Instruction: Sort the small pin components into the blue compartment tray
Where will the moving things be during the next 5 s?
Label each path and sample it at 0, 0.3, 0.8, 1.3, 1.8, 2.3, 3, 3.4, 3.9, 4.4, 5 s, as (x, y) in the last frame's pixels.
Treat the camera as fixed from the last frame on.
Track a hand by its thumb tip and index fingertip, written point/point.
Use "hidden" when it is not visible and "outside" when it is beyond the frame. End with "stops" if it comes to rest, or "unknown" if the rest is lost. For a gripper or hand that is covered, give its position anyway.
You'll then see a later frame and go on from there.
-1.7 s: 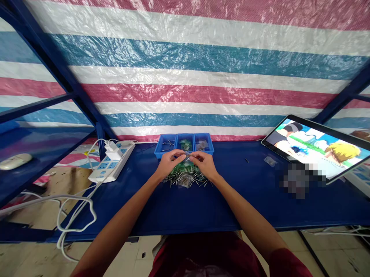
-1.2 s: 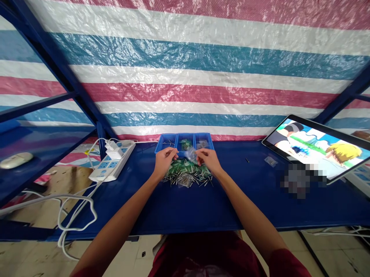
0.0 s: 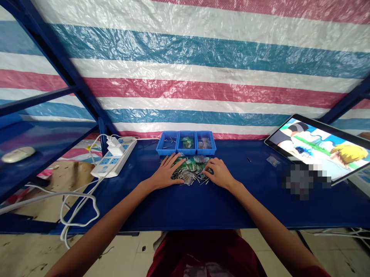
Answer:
left hand: (184, 182)/(186, 159) (186, 181)/(187, 159) (185, 181)/(187, 160) (188, 146)/(189, 145) (186, 152)/(187, 153) (185, 149)/(187, 150) (187, 154)/(188, 157) stops
right hand: (203, 171)/(206, 172) (203, 170)/(206, 173) (202, 170)/(205, 171) (195, 149)/(197, 151) (193, 153)/(192, 153) (192, 149)/(191, 152) (194, 153)/(191, 155) (195, 153)/(193, 154) (196, 153)/(193, 154) (194, 153)/(192, 152) (195, 153)/(194, 157)

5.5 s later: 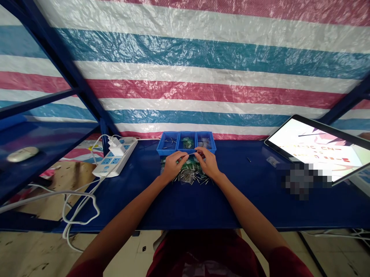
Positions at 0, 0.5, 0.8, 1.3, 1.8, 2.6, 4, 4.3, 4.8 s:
right hand: (195, 154)/(193, 151) (197, 153)/(194, 155) (197, 153)/(195, 159) (195, 154)/(193, 156) (196, 154)/(193, 151) (194, 155)/(191, 157) stops

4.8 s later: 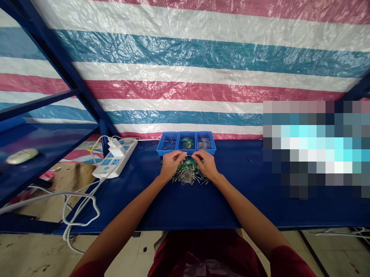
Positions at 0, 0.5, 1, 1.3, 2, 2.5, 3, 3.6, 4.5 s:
left hand: (186, 154)/(186, 158) (186, 153)/(186, 153) (180, 151)/(181, 149) (179, 157)/(181, 156) (185, 154)/(186, 154) (189, 156)/(188, 151) (190, 158)/(190, 158) (188, 156)/(189, 155) (189, 156)/(187, 150)
right hand: (193, 156)/(192, 158) (195, 154)/(192, 157) (196, 154)/(193, 156) (195, 154)/(192, 157) (191, 158)/(190, 159) (195, 156)/(189, 151) stops

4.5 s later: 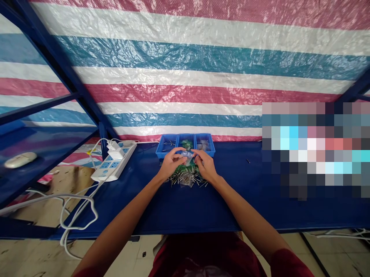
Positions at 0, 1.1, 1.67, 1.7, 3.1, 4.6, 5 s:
small clear plastic bag: (188, 155) (184, 164) hidden hidden hidden hidden hidden
left hand: (188, 158)/(187, 152) (178, 149)/(180, 154) (185, 161)/(185, 160) (186, 163)/(186, 161) (188, 158)/(187, 150) (185, 155)/(183, 151) (182, 152)/(186, 158)
right hand: (196, 157)/(189, 152) (187, 164)/(188, 167) (198, 154)/(197, 153) (197, 156)/(196, 154) (197, 158)/(189, 157) (196, 158)/(186, 153) (193, 157)/(191, 156)

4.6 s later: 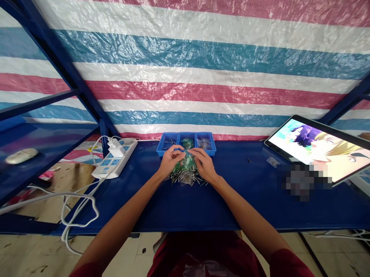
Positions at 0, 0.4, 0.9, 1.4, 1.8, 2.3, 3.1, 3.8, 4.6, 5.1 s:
left hand: (186, 154)/(183, 150) (183, 151)/(186, 157) (185, 153)/(186, 146) (186, 155)/(182, 147) (187, 155)/(189, 156) (190, 160)/(189, 156) (186, 154)/(183, 158) (187, 157)/(187, 155) (183, 158)/(184, 158) (187, 163)/(188, 163)
right hand: (197, 157)/(187, 152) (194, 156)/(191, 155) (194, 157)/(189, 153) (198, 154)/(191, 149) (196, 154)/(193, 154) (194, 155)/(192, 154) (199, 153)/(192, 146) (192, 157)/(191, 155) (199, 153)/(197, 153) (195, 165)/(193, 162)

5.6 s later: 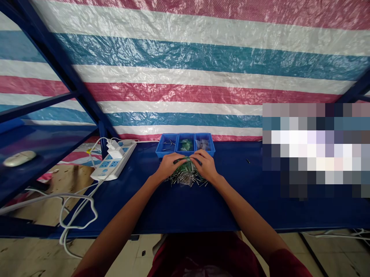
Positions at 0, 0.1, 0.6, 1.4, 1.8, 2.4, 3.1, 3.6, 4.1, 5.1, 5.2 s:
left hand: (187, 161)/(187, 159) (185, 158)/(185, 159) (186, 159)/(183, 161) (182, 152)/(185, 157) (185, 156)/(183, 157) (182, 152)/(183, 154) (183, 154)/(185, 157) (183, 153)/(184, 154) (188, 161)/(188, 161) (181, 154)/(182, 153) (181, 152)/(183, 154)

